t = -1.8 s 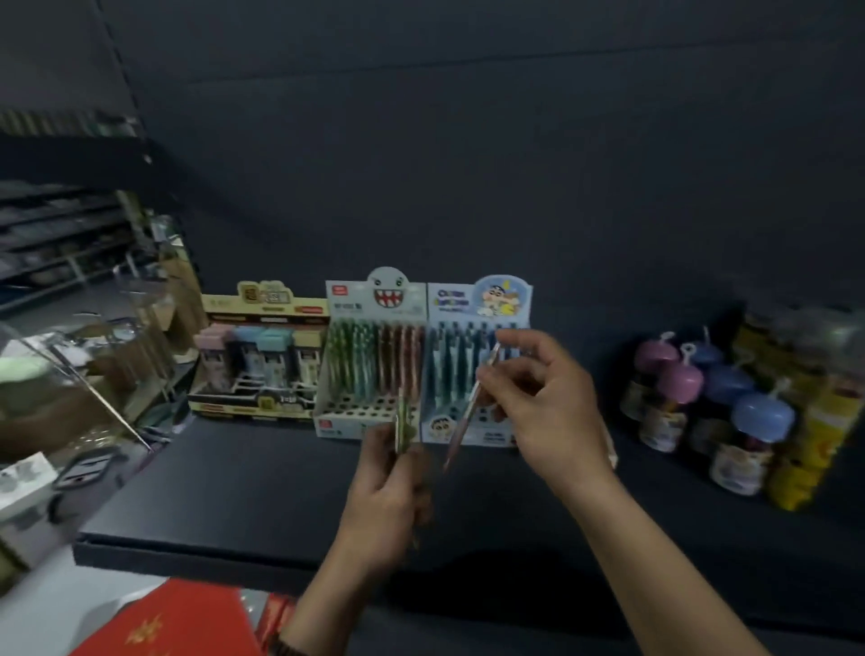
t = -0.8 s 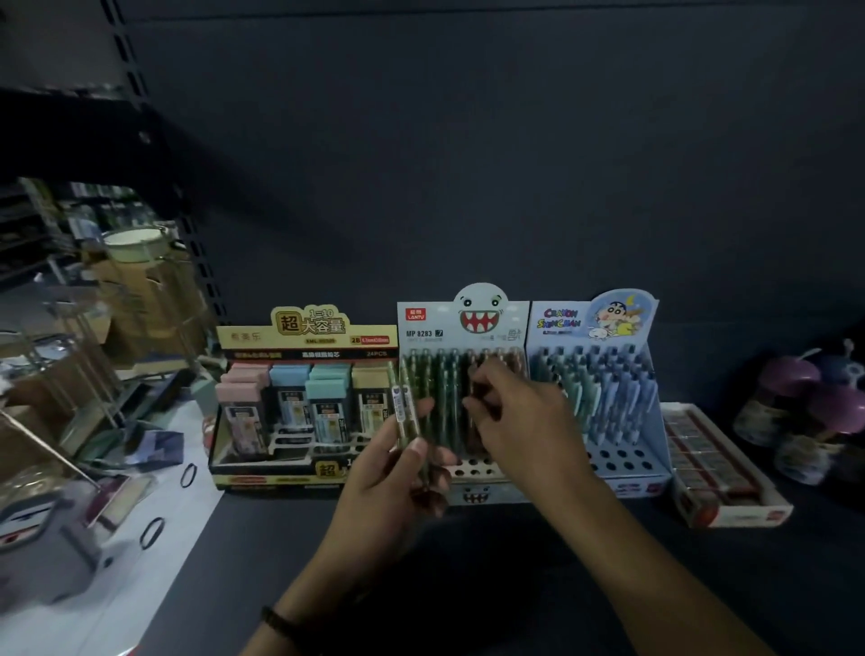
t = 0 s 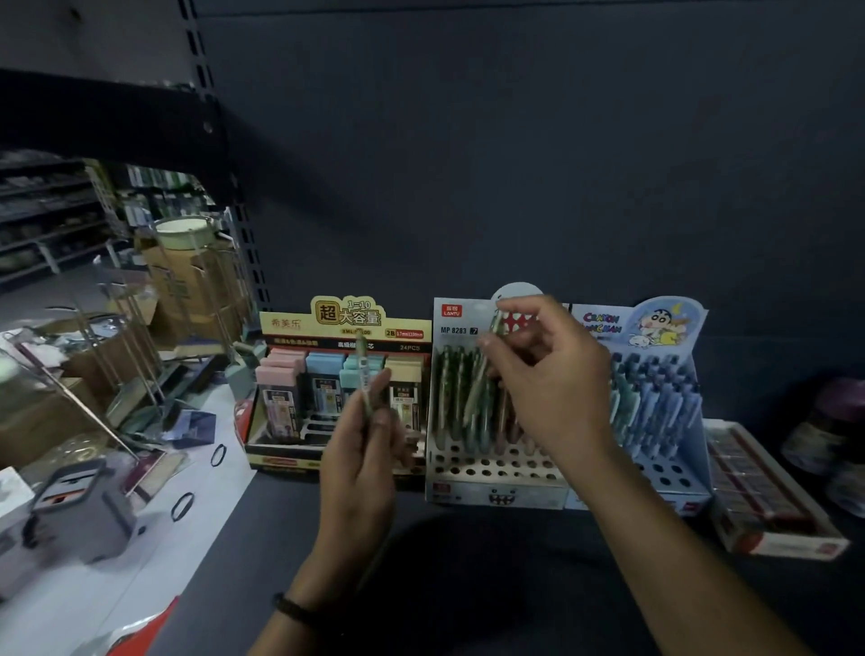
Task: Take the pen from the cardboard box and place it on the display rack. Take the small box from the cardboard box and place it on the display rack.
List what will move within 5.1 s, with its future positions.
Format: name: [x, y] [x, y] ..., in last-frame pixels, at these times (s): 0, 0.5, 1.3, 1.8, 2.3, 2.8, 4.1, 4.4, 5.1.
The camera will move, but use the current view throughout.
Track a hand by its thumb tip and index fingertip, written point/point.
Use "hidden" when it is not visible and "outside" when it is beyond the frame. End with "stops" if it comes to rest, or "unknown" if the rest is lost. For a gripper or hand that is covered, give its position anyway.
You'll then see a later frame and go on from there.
teal pen: [480, 375] [460, 413] hidden hidden hidden hidden hidden hidden hidden
olive green pen: [365, 383] [388, 383] [447, 383] [440, 411] hidden hidden hidden hidden hidden
left hand: [379, 410]/[389, 373] [407, 418]/[405, 414] [414, 422]/[414, 426] [422, 444]/[430, 444] [452, 459]/[450, 447] outside unknown
right hand: [487, 335]/[501, 312] [454, 384]/[460, 367] [457, 361]/[465, 327] [441, 392]/[439, 360] [505, 446]/[505, 417] outside unknown

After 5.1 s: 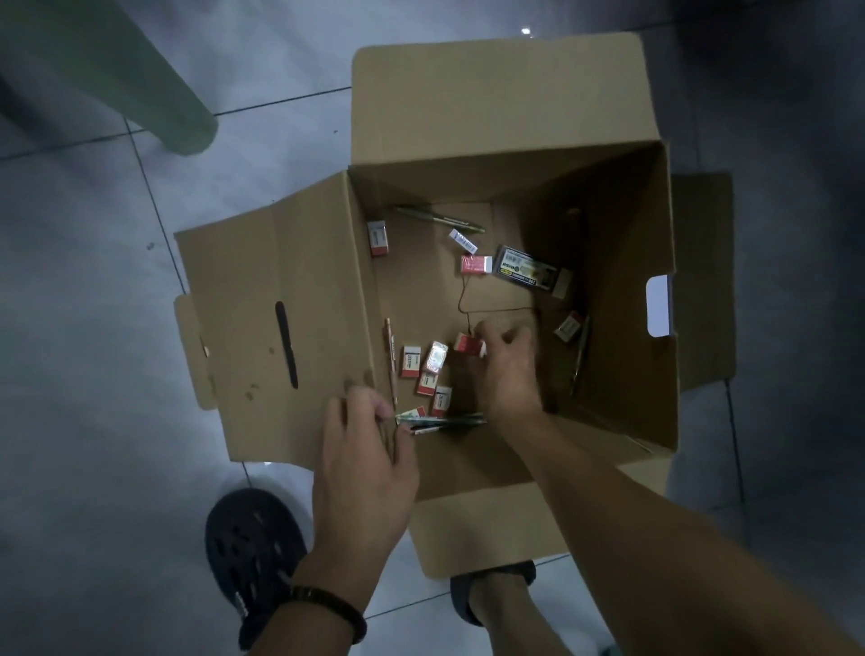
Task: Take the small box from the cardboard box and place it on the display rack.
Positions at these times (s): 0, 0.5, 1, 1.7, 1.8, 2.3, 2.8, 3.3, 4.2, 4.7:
small red and white eraser box: [435, 357] [431, 364] [407, 418] hidden hidden hidden hidden hidden hidden hidden
left hand: [406, 426]/[393, 416] [407, 427]/[394, 416] [332, 386]/[401, 378] unknown
right hand: [473, 358]/[475, 336] [443, 380]/[431, 353] [422, 422]/[391, 370] unknown

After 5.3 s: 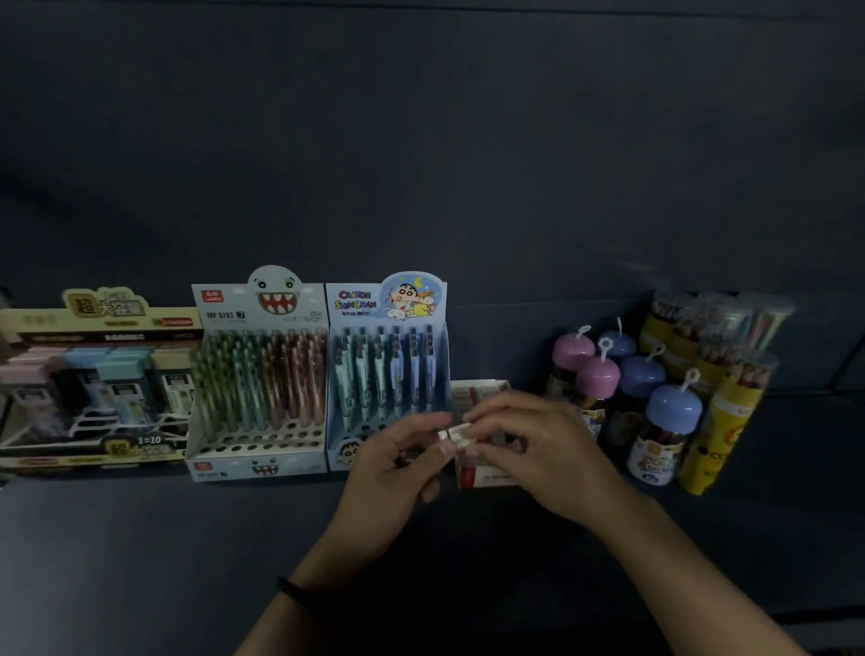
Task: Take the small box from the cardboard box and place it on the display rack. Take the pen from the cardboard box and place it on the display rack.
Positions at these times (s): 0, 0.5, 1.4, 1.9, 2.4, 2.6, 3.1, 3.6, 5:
small red and white eraser box: [457, 436] [468, 392] hidden hidden hidden hidden hidden hidden hidden
small red and white eraser box: hidden [416, 437] [444, 427] [498, 386] [494, 390] hidden hidden hidden hidden
left hand: [446, 441]/[456, 421] [429, 456]/[428, 414] [433, 436]/[428, 417] [478, 472]/[481, 462] [472, 476]/[481, 466] [471, 478]/[478, 470] outside unknown
right hand: [470, 444]/[468, 427] [466, 387]/[462, 384] [456, 444]/[453, 416] [507, 384]/[501, 389] [502, 390]/[492, 401] [520, 399]/[508, 402] outside unknown

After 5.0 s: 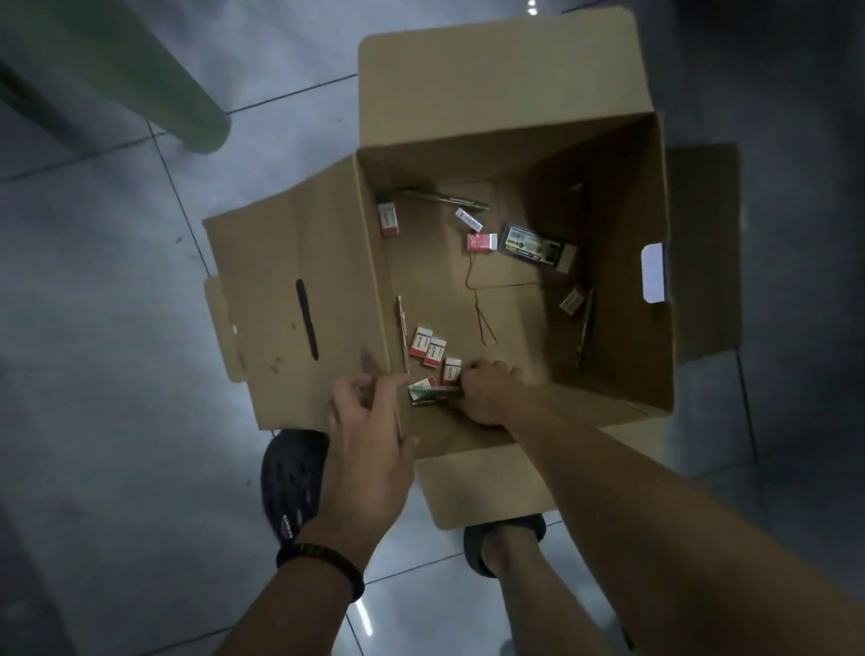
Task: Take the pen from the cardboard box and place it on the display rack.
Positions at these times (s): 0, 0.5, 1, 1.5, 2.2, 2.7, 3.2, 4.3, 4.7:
teal pen: [441, 390] [444, 356] hidden hidden hidden hidden hidden hidden hidden
left hand: [414, 439]/[410, 379] [403, 403]/[397, 392] unknown
right hand: [452, 395]/[464, 375] [454, 390]/[452, 388] unknown

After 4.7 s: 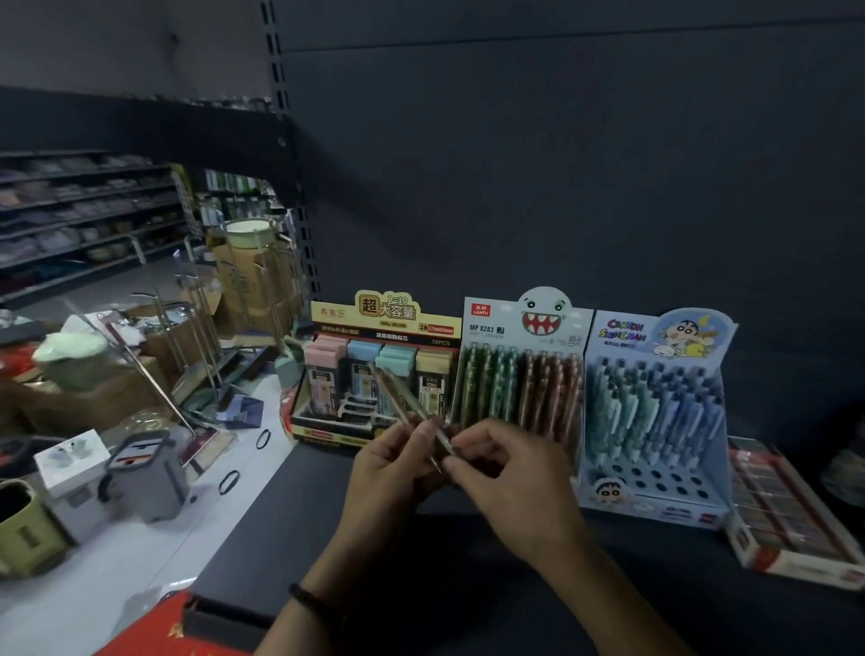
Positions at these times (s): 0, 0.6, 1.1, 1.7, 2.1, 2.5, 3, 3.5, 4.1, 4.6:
olive green pen: [422, 414] [502, 394] [492, 402] [467, 410] hidden hidden hidden hidden hidden hidden
pink pen: [401, 413] [411, 405] [431, 395] [430, 389] [518, 388] [565, 388] [542, 402] hidden hidden hidden
left hand: [428, 426]/[446, 427] [420, 437]/[430, 403] [446, 453]/[445, 433] [435, 441]/[436, 432] [510, 447]/[495, 443] [559, 479]/[543, 445] [538, 516]/[540, 470] [534, 501]/[538, 490] unknown
right hand: [448, 460]/[451, 449] [532, 359]/[542, 348] [498, 367]/[499, 358] [478, 379]/[475, 381] [519, 365]/[528, 358] [574, 361]/[580, 330] [543, 385]/[542, 363] [568, 408]/[573, 379] unknown

